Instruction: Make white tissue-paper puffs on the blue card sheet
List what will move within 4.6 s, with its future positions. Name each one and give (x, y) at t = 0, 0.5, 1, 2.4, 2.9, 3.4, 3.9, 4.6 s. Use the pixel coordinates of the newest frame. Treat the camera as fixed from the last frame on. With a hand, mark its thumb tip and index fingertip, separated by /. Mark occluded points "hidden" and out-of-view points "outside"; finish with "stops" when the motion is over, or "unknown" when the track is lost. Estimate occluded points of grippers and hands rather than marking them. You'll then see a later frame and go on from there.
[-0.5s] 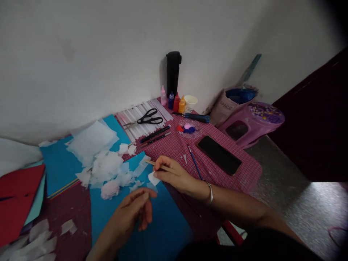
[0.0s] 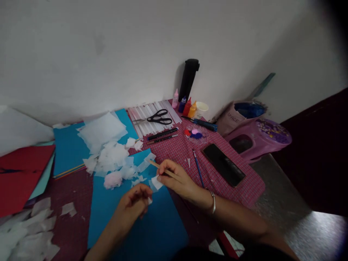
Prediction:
wooden stick tool: (165, 170) (161, 169) (163, 176) (160, 173) (160, 171) (162, 168) (164, 169) (156, 175)
small white tissue square: (157, 183) (128, 210) (137, 206) (146, 217) stops
left hand: (150, 197)/(150, 195) (134, 210)/(124, 213) (138, 209)/(134, 215) (140, 189)/(145, 182) (138, 200)/(136, 198) (138, 201)/(137, 203) stops
right hand: (159, 179)/(163, 174) (163, 170)/(159, 174) (161, 173)/(160, 183) (157, 173)/(153, 175) (156, 172)/(152, 178) (158, 169)/(155, 173) (158, 171)/(156, 176) (154, 175)/(152, 181)

